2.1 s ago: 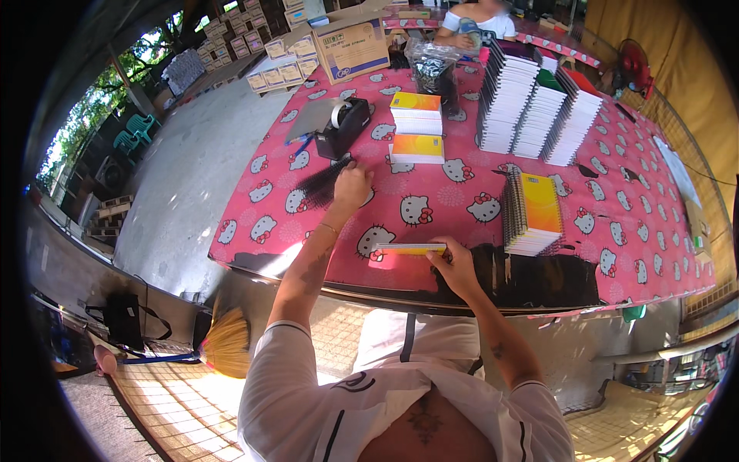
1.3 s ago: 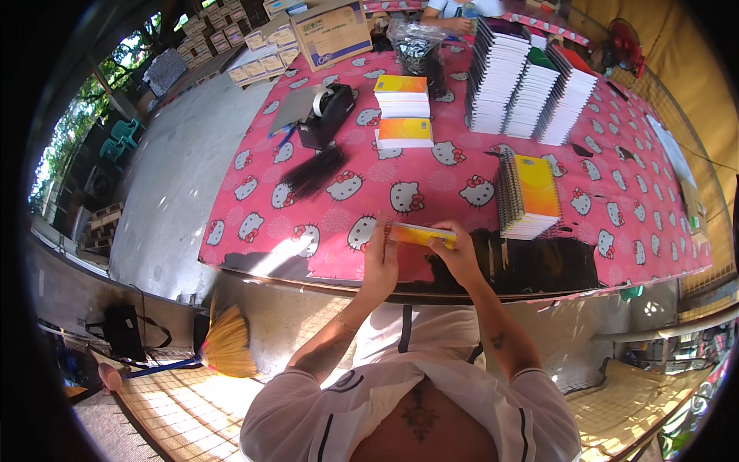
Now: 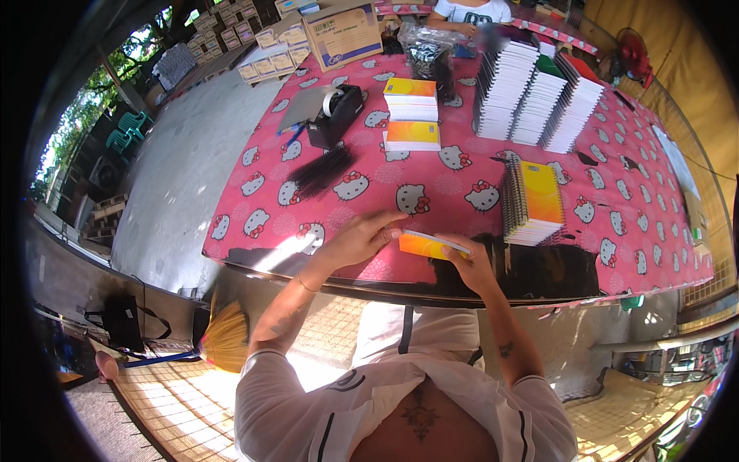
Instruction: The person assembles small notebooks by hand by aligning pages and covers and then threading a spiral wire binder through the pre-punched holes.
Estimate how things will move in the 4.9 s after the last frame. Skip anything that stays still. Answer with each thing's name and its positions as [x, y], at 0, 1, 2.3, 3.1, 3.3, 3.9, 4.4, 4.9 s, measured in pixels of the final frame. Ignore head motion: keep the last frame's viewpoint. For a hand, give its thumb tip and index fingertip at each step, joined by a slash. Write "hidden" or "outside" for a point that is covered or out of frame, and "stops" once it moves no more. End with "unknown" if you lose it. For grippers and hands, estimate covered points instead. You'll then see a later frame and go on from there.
small yellow-orange notebook: [433, 245] [445, 248] [443, 260] [427, 257] [425, 245] [452, 253] [453, 255] [522, 209]
black spiral binding wire: [393, 226] [424, 217] hidden hidden [428, 235] [445, 241] [460, 247] [530, 205]
left hand: [398, 238]/[399, 227] [432, 263]/[419, 223] [439, 255]/[435, 246] [448, 275]/[428, 224] [447, 301]/[438, 254] [447, 265]/[448, 237] [449, 256]/[452, 244] [500, 209]/[513, 197]
right hand: [444, 248]/[437, 238] [450, 252]/[448, 237] [435, 266]/[433, 254] [433, 262]/[430, 250] [440, 250]/[437, 240] [438, 258]/[439, 249] [467, 255]/[466, 249] [548, 224]/[555, 205]

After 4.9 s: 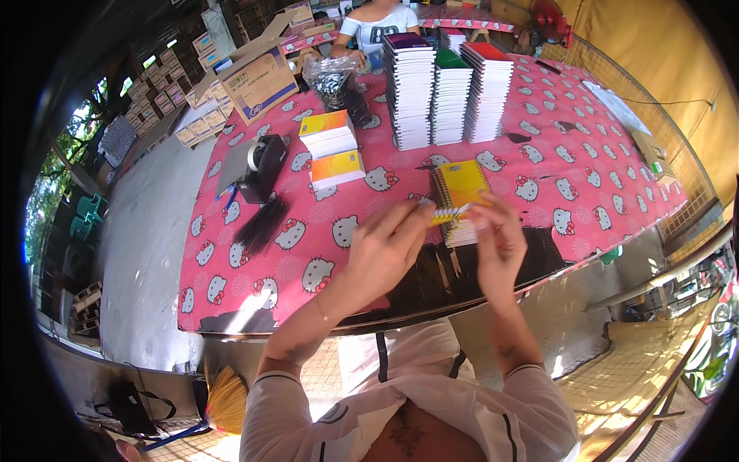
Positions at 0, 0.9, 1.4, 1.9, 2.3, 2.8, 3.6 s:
small yellow-orange notebook: [442, 216] [462, 190] stops
short stack of unbound yellow notebooks: [337, 170] [324, 173] [343, 186] [350, 242] stops
black spiral binding wire: [443, 213] [441, 195] stops
left hand: [420, 222]/[429, 207] [294, 171]/[286, 173] [325, 188]/[328, 182] [355, 260]/[353, 244] [352, 249]/[352, 241] [347, 239]/[346, 236] [359, 248]/[350, 241]
right hand: [476, 221]/[478, 200] [343, 192]/[357, 179] [358, 188]/[364, 171] [395, 246]/[393, 219] [392, 264]/[393, 237] [389, 254]/[385, 233] [390, 251]/[382, 235]

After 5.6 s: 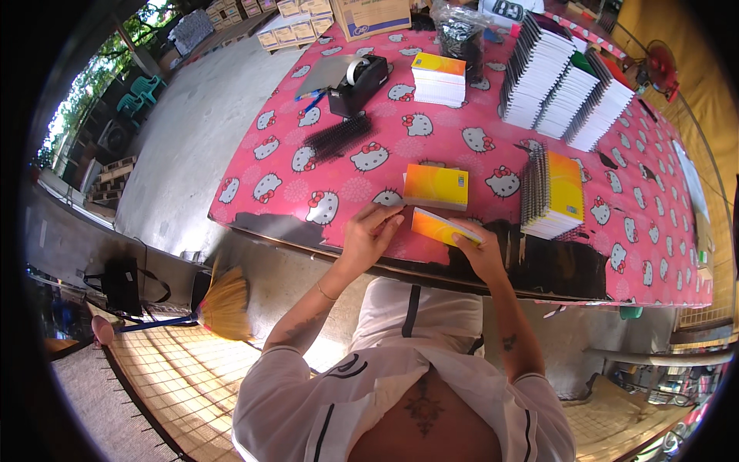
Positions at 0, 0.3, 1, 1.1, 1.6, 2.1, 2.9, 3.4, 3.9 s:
black spiral binding wire: [394, 213] [405, 208] [426, 202] [430, 216] [436, 221] [441, 233] [451, 235] [432, 226] [434, 230]
left hand: [398, 221]/[400, 208] [406, 222]/[408, 205] [431, 255]/[417, 212] [430, 237]/[411, 192] [433, 264]/[428, 231] [443, 259]/[427, 215] [447, 253]/[444, 218] [440, 289]/[435, 244] [449, 294]/[448, 245]
right hand: [455, 237]/[450, 223] [455, 238]/[451, 226] [454, 236]/[451, 222] [450, 236]/[448, 221] [451, 241]/[448, 223] [445, 246]/[440, 231] [442, 247]/[440, 232] stops

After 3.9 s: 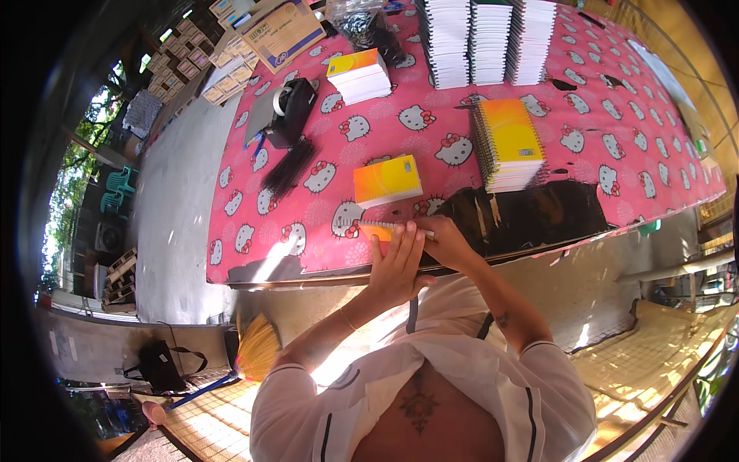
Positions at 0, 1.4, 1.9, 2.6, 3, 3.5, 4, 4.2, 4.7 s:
small yellow-orange notebook: [395, 233] [426, 229] [518, 114] [512, 129] stops
black spiral binding wire: [391, 225] hidden [535, 108] [492, 131] stops
left hand: [435, 280]/[417, 233] [411, 230]/[419, 211] [513, 101]/[519, 83] [399, 200]/[399, 183] [388, 201]/[392, 185] [382, 182]/[382, 176] [385, 182]/[386, 177] [383, 177]/[383, 169] [374, 185]/[382, 168]
right hand: [412, 237]/[410, 227] [438, 217]/[444, 200] [530, 127]/[538, 100] [487, 274]/[497, 193] [432, 275]/[421, 207] [429, 221]/[428, 172] [427, 196]/[432, 172] [425, 198]/[427, 175] [419, 175]/[426, 140]

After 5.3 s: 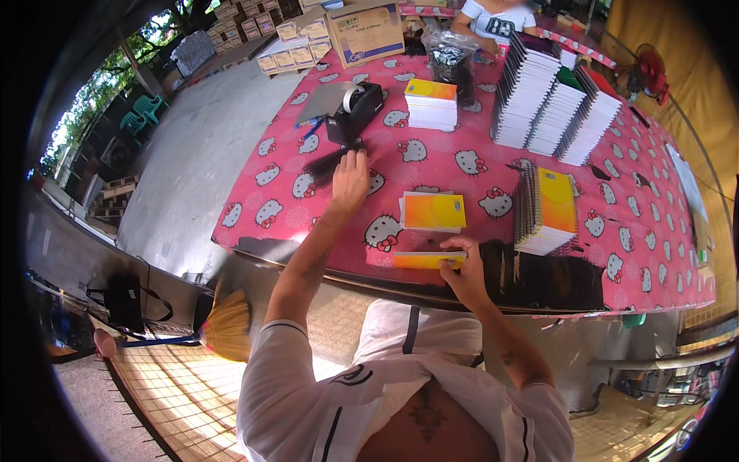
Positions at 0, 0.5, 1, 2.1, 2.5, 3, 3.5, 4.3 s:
small yellow-orange notebook: [428, 260] [437, 254] [437, 253] [446, 256] [453, 259] [448, 256] [444, 257] [431, 253]
black spiral binding wire: hidden [401, 250] [390, 236] [425, 233] [442, 238] [439, 245] [439, 249] [427, 244]
left hand: [367, 163]/[365, 158] [413, 261]/[427, 233] [394, 245]/[395, 232] [432, 269]/[415, 224] [442, 268]/[428, 218] [425, 261]/[430, 226] [445, 287]/[434, 242] [452, 307]/[451, 263]
right hand: [442, 262]/[452, 242] [443, 259]/[438, 246] [445, 259]/[441, 248] [452, 258]/[449, 244] [450, 261]/[446, 248] stops

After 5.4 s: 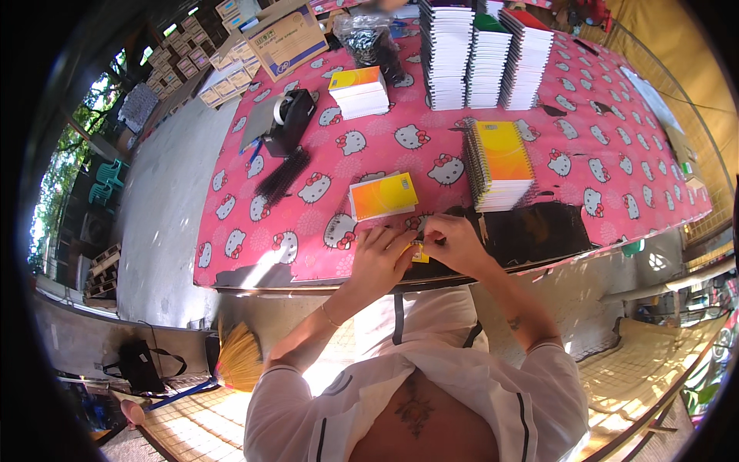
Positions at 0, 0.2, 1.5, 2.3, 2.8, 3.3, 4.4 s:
small yellow-orange notebook: [416, 251] [420, 224] [504, 147] stops
small yellow-orange notebook: [383, 196] [383, 196] [386, 187] [382, 186] [387, 181] [398, 237] [409, 230]
black spiral binding wire: [417, 240] [422, 215] [483, 149] stops
left hand: [411, 250]/[414, 235] [409, 231]/[418, 212] [385, 206]/[390, 198] [385, 200]/[386, 194] [382, 195]/[384, 181] [392, 239]/[383, 216] [356, 224]/[358, 213]
right hand: [422, 245]/[433, 238] [436, 232]/[443, 212] [420, 223]/[421, 201] [416, 212]/[411, 197] [416, 194]/[420, 168] [405, 242]/[408, 216] [422, 234]/[415, 223]

